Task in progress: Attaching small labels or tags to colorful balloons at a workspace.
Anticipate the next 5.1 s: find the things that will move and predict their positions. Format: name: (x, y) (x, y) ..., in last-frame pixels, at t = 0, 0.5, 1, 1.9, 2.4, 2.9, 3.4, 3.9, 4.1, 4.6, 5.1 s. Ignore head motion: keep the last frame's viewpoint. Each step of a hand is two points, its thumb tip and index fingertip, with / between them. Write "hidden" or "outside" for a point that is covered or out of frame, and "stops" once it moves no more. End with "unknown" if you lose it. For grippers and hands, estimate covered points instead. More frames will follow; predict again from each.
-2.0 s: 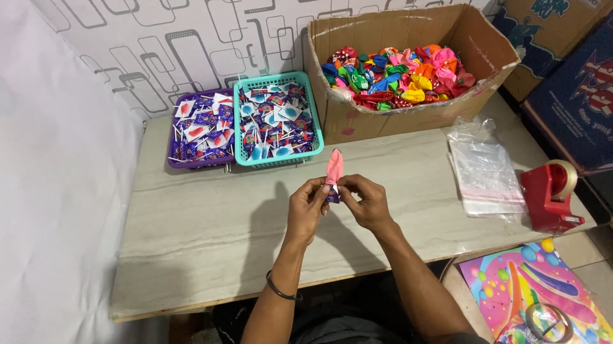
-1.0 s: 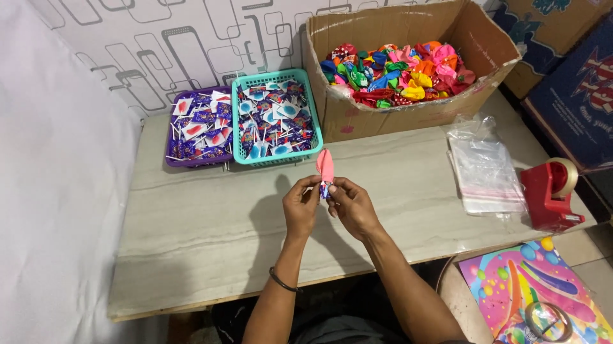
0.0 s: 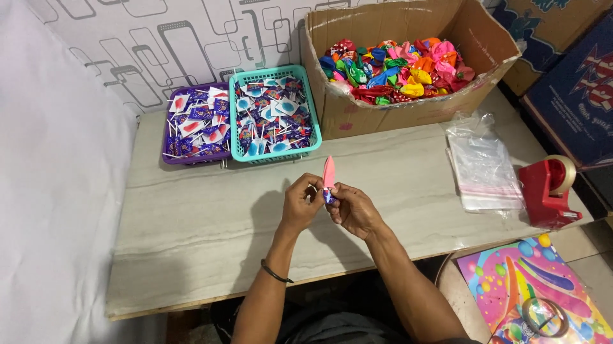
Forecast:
pink balloon with purple candy wrapper: (329, 179) (327, 173) (323, 182) (333, 181) (340, 178) (352, 166) (359, 159) (354, 160) stops
red dotted balloon: hidden hidden hidden hidden hidden hidden hidden hidden hidden (372, 94) (288, 189)
left hand: (325, 189)/(322, 190) (317, 181)/(317, 179) (321, 173)/(323, 172) (331, 174)/(331, 174) (340, 167)/(332, 158) (346, 160)/(348, 154) (350, 148)/(356, 142) (356, 84)/(355, 88) (351, 93)/(353, 97) (365, 86)/(360, 81) (279, 179)/(282, 175)
right hand: (332, 190)/(333, 194) (330, 185)/(330, 192) (324, 186)/(325, 190) (335, 176)/(336, 173) (343, 168)/(344, 166) (356, 162)/(354, 157) (369, 143)/(368, 140) (386, 77)/(384, 71) (376, 98)/(374, 88) (389, 88)/(394, 85) (296, 193)/(296, 190)

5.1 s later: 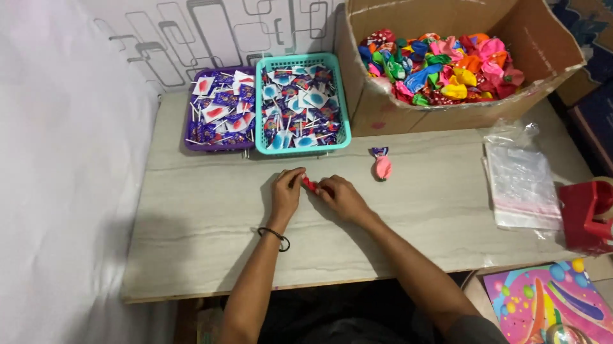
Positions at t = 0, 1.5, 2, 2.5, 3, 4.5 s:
red dotted balloon: (309, 184) (321, 186) (325, 186) (322, 184) (319, 194) (314, 182)
blue lollipop in white and purple wrapper: hidden (316, 139) (332, 147) (334, 158) (341, 176) (352, 176)
left hand: (301, 174)/(305, 169) (315, 173)/(308, 168) (323, 173)/(312, 161) (326, 169)/(313, 157) (330, 182)/(321, 166) (333, 181)/(331, 171)
right hand: (318, 190)/(317, 187) (322, 150)/(318, 144) (332, 155)/(334, 148) (328, 168)/(334, 168) (335, 188)/(327, 173) (336, 177)/(333, 175)

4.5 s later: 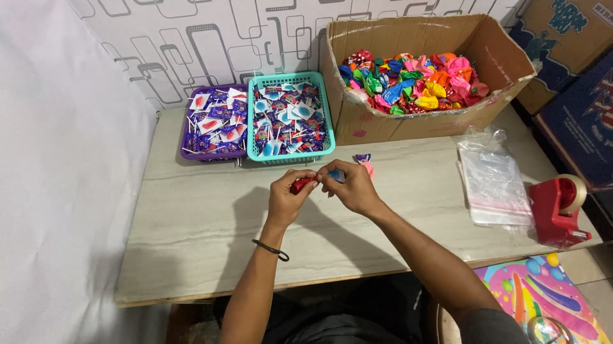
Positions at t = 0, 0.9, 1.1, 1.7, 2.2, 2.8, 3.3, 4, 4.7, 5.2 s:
red dotted balloon: (301, 184) (300, 175) (307, 171) (308, 169) (324, 170) (330, 161) (332, 161) (314, 166) (312, 167) (307, 171)
blue lollipop in white and purple wrapper: (335, 177) (329, 191) (328, 192) (321, 193) (327, 193) (325, 191) (326, 192) (319, 193) (319, 196) (323, 195)
left hand: (318, 183)/(316, 173) (314, 182)/(322, 175) (312, 178)/(310, 167) (314, 179)/(315, 176) (317, 181)/(323, 183) (321, 187)/(317, 184) (326, 188)/(322, 180) (316, 184)/(313, 181) (315, 184)/(309, 186) (315, 189)/(315, 182)
right hand: (321, 178)/(318, 176) (322, 183)/(317, 180) (318, 177)/(319, 177) (319, 181)/(320, 183) (326, 185)/(329, 181) (328, 181)/(328, 179) (332, 181)/(328, 178) (326, 193)/(325, 198) (320, 188)/(320, 193) (324, 185)/(324, 191)

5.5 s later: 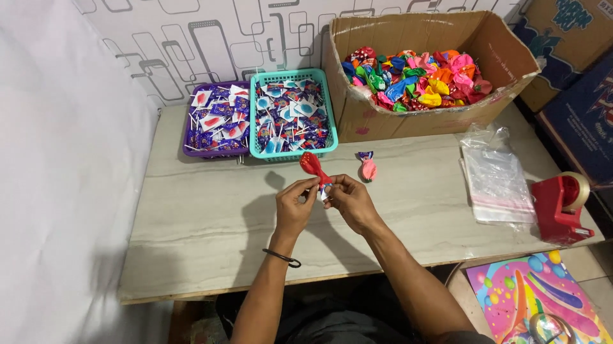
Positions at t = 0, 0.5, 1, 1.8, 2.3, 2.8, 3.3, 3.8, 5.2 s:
red dotted balloon: (313, 166) (317, 169) (318, 171) (319, 164) (334, 170) (338, 184) (354, 181) (357, 174) (367, 168)
blue lollipop in white and purple wrapper: (324, 192) (325, 192) (322, 198) (326, 194) (334, 195) (349, 169) (356, 172) (354, 167) (362, 154)
left hand: (317, 185)/(320, 178) (317, 187)/(319, 184) (311, 170)/(310, 172) (325, 182)/(325, 189) (328, 178)/(319, 167) (339, 191)/(338, 188) (351, 197)/(355, 194) (349, 195)/(355, 196) (397, 90)/(399, 85)
right hand: (325, 188)/(324, 183) (323, 188)/(323, 181) (324, 193)/(325, 183) (326, 189)/(332, 184) (336, 189)/(336, 191) (344, 183)/(342, 183) (352, 182)/(345, 181) (354, 182)/(354, 176) (407, 80)/(406, 74)

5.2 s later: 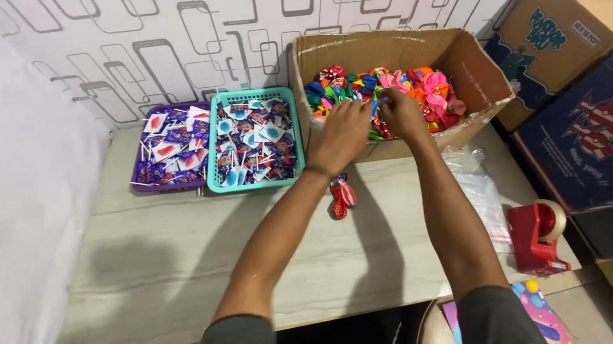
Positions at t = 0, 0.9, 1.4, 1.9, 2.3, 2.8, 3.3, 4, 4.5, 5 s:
blue balloon: (374, 105) (311, 191) (258, 232) (251, 233) (256, 224) (273, 238) (265, 239) (247, 232) (250, 232) (262, 214)
blue lollipop in purple and white wrapper: hidden hidden hidden hidden (279, 171) (281, 200) (282, 222) (283, 228) (287, 231) (294, 230)
left hand: (367, 117)/(368, 112) (297, 184)/(302, 178) (255, 227)/(256, 224) (246, 224)/(249, 222) (254, 217)/(257, 216) (271, 220)/(275, 218) (272, 222)/(273, 218) (264, 225)/(269, 226) (270, 226)/(274, 227) (273, 223)/(280, 218)
right hand: (378, 104)/(377, 97) (326, 181)/(325, 178) (255, 203)/(251, 197) (256, 168)/(257, 165) (282, 185)/(285, 187) (276, 217)/(273, 208) (278, 227)/(271, 222) (267, 249)/(276, 208) (277, 237)/(276, 222) (282, 224)/(283, 223)

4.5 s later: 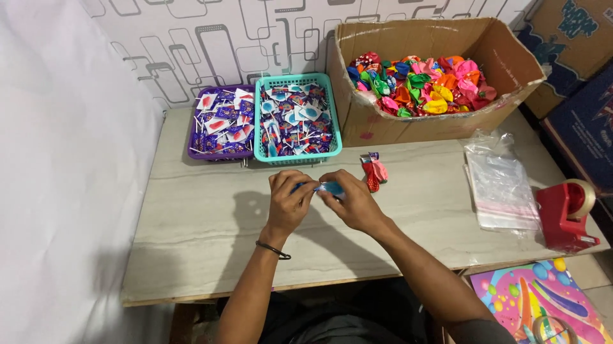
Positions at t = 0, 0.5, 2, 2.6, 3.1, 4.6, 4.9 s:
blue balloon: (300, 186) (309, 173) (332, 177) (334, 175) (334, 175) (326, 168) (330, 167)
blue lollipop in purple and white wrapper: (330, 189) (336, 189) (329, 201) (323, 202) (325, 204) (326, 198) (328, 196)
left hand: (316, 184)/(320, 184) (317, 182)/(325, 178) (324, 195)/(324, 193) (325, 192)/(324, 191) (328, 194)/(327, 184) (321, 184)/(319, 185) (325, 183)/(325, 180)
right hand: (321, 194)/(321, 181) (325, 185)/(326, 184) (328, 189)/(331, 186) (332, 191)/(330, 189) (334, 194)/(333, 191) (327, 192)/(329, 181) (330, 191)/(331, 178)

